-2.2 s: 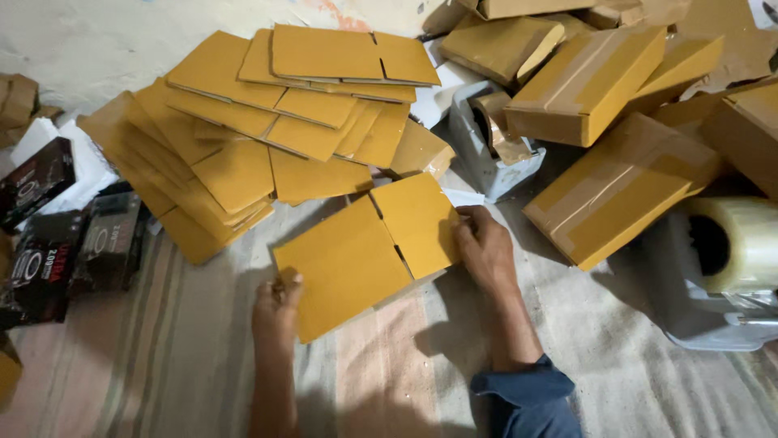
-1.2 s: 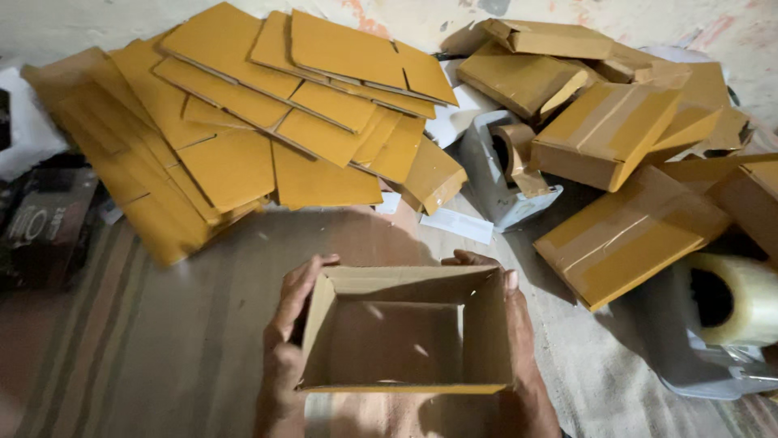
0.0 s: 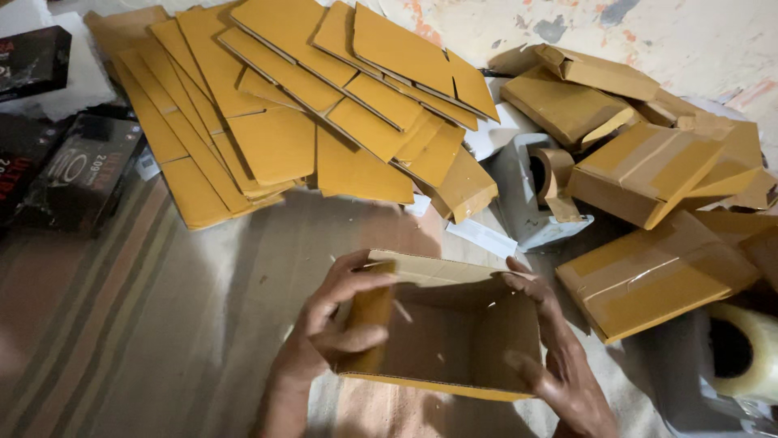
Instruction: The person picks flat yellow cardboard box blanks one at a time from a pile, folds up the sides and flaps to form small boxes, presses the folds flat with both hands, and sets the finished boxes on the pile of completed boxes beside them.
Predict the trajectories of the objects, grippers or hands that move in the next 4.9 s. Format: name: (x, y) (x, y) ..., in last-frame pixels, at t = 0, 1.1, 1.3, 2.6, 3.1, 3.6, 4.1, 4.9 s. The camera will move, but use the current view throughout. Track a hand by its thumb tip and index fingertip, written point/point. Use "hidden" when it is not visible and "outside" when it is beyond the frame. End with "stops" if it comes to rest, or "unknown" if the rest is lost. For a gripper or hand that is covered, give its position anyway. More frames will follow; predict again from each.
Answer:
small yellow cardboard box: (438, 326) (433, 335) (431, 336) (432, 340) (431, 341) (420, 335) stops
left hand: (380, 334)/(389, 283) (382, 315)/(357, 271) (355, 324)/(380, 297) (392, 314)/(374, 261) (373, 313)/(366, 261) (423, 306)/(425, 277) (424, 312)/(428, 276) (386, 299)/(372, 271)
right hand: (513, 361)/(508, 279) (523, 304)/(490, 288) (474, 308)/(467, 294) (392, 336)/(417, 281) (389, 324)/(409, 271) (438, 314)/(448, 274) (445, 311)/(449, 282) (448, 307)/(455, 285)

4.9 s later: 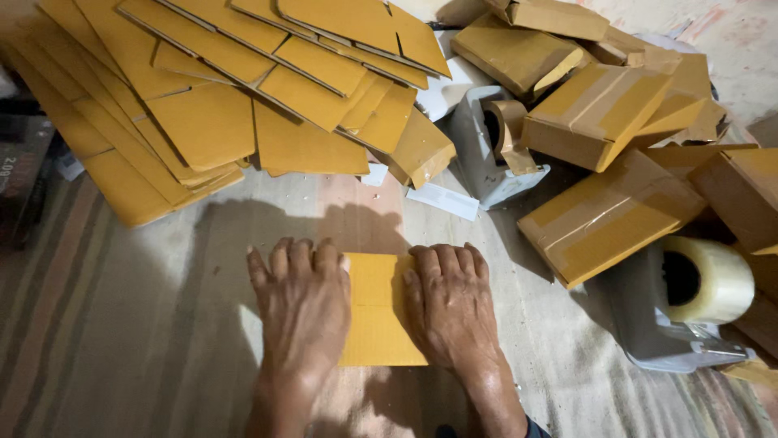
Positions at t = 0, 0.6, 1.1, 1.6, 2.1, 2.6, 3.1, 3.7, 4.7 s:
left hand: (351, 274)/(334, 247) (388, 369)/(383, 258) (391, 321)/(394, 256) (390, 332)/(387, 253) (390, 320)/(362, 264) (377, 267)/(358, 261) (400, 276)/(380, 259) (367, 267)/(347, 241) (369, 263)/(342, 236)
right hand: (412, 273)/(418, 251) (384, 370)/(403, 250) (407, 330)/(410, 255) (397, 329)/(410, 250) (411, 315)/(410, 255) (415, 269)/(422, 250) (420, 266)/(425, 260) (422, 271)/(426, 244) (415, 277)/(437, 238)

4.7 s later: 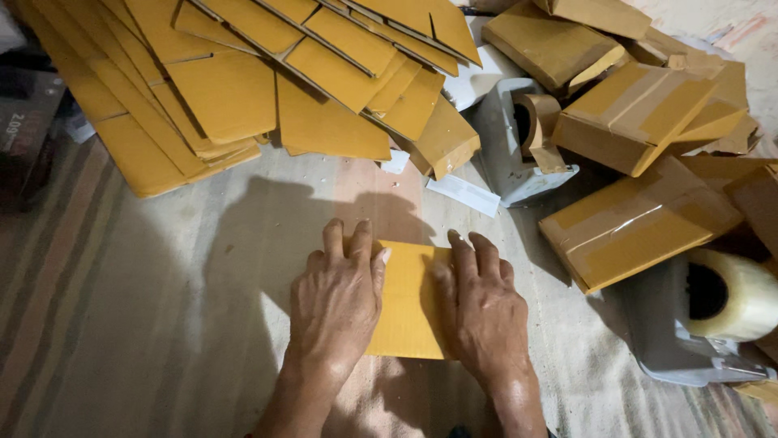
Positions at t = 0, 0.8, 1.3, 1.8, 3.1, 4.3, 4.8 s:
small yellow cardboard box: (411, 299) (407, 299) (410, 278) (386, 260) (386, 299) (384, 302) (380, 309)
left hand: (386, 253)/(358, 223) (398, 276)/(334, 210) (382, 291)/(320, 201) (342, 321)/(347, 241) (358, 308)/(350, 253) (347, 256)/(342, 234) (350, 314)/(355, 269)
right hand: (432, 270)/(456, 232) (443, 265)/(476, 228) (446, 273)/(513, 213) (449, 279)/(488, 213) (453, 275)/(462, 280) (435, 285)/(456, 236) (444, 257)/(456, 257)

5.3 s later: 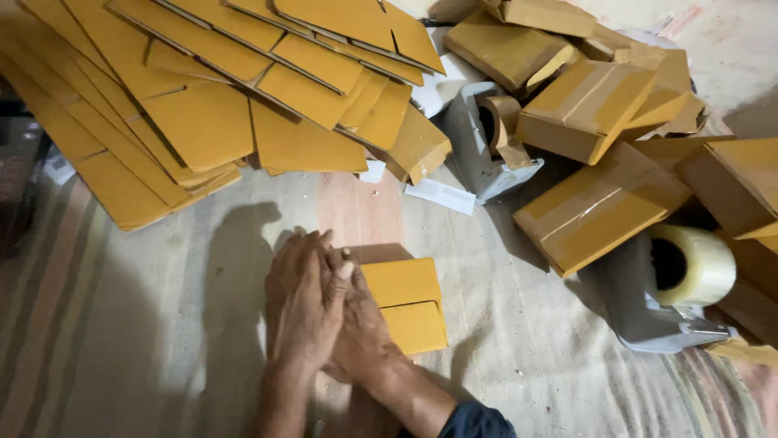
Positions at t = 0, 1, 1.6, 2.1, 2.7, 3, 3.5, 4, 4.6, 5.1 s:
small yellow cardboard box: (371, 309) (386, 322) (381, 323) (377, 321) (383, 319) (386, 318) (386, 318) (384, 318) stops
left hand: (350, 264)/(325, 232) (379, 281)/(335, 283) (340, 278)/(312, 248) (357, 286)/(337, 252) (359, 282)/(338, 248) (370, 282)/(344, 242) (368, 278)/(338, 248) (347, 277)/(325, 251) (360, 275)/(334, 238) (376, 290)/(339, 246)
right hand: (313, 336)/(313, 266) (416, 269)/(426, 251) (412, 274)/(429, 239) (401, 280)/(417, 239) (403, 276)/(418, 236) (390, 283)/(406, 242) (388, 281)/(402, 243) (370, 289)/(383, 243) (305, 376)/(308, 291) (360, 380)/(369, 261)

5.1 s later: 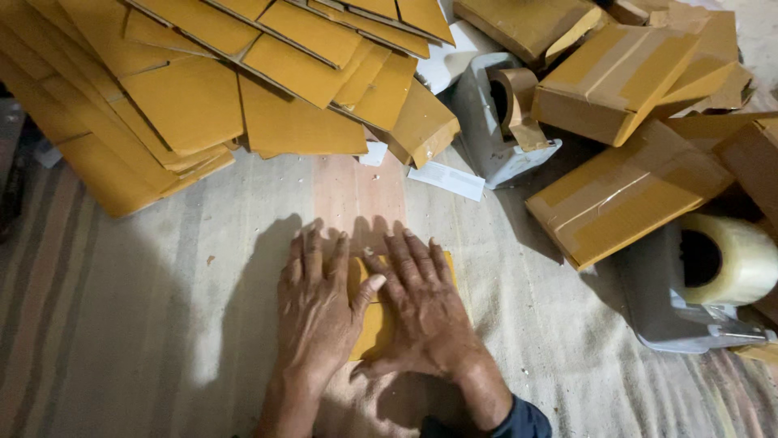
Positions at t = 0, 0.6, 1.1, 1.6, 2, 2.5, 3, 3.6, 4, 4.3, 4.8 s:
left hand: (377, 279)/(339, 233) (384, 280)/(362, 237) (382, 274)/(357, 237) (381, 276)/(377, 264) (382, 275)/(373, 264) (385, 273)/(373, 267) (386, 272)/(372, 261) (386, 272)/(372, 263) (393, 272)/(369, 265) (379, 272)/(365, 265) (390, 273)/(360, 261)
right hand: (358, 372)/(369, 250) (395, 272)/(408, 231) (390, 272)/(402, 239) (393, 271)/(394, 265) (393, 272)/(394, 267) (393, 272)/(395, 265) (393, 271)/(396, 262) (427, 255)/(432, 256) (409, 268)/(427, 249) (421, 264)/(428, 240) (416, 269)/(425, 238)

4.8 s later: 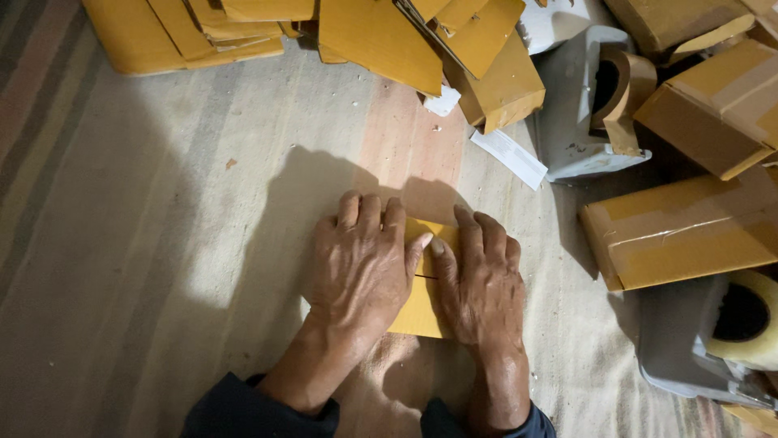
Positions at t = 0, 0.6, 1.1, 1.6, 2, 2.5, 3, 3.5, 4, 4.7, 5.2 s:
small yellow cardboard box: (411, 276) (410, 277) (409, 277) (408, 276) (408, 277) (404, 273) (405, 277) (405, 277) (404, 268) (397, 255) (396, 268)
left hand: (421, 237)/(388, 215) (420, 238)/(390, 209) (419, 236)/(387, 206) (415, 237)/(388, 205) (409, 231)/(389, 202) (410, 234)/(376, 202) (397, 220)/(373, 191) (401, 270)/(359, 206) (366, 325)/(371, 224) (363, 241)/(313, 188) (364, 258)/(297, 172)
right hand: (449, 242)/(466, 211) (452, 239)/(465, 212) (452, 239)/(465, 212) (447, 242)/(463, 212) (450, 241)/(463, 214) (470, 232)/(476, 211) (401, 243)/(428, 201) (429, 269)/(479, 232) (390, 334)/(445, 250) (432, 259)/(490, 230) (438, 274)/(487, 221)

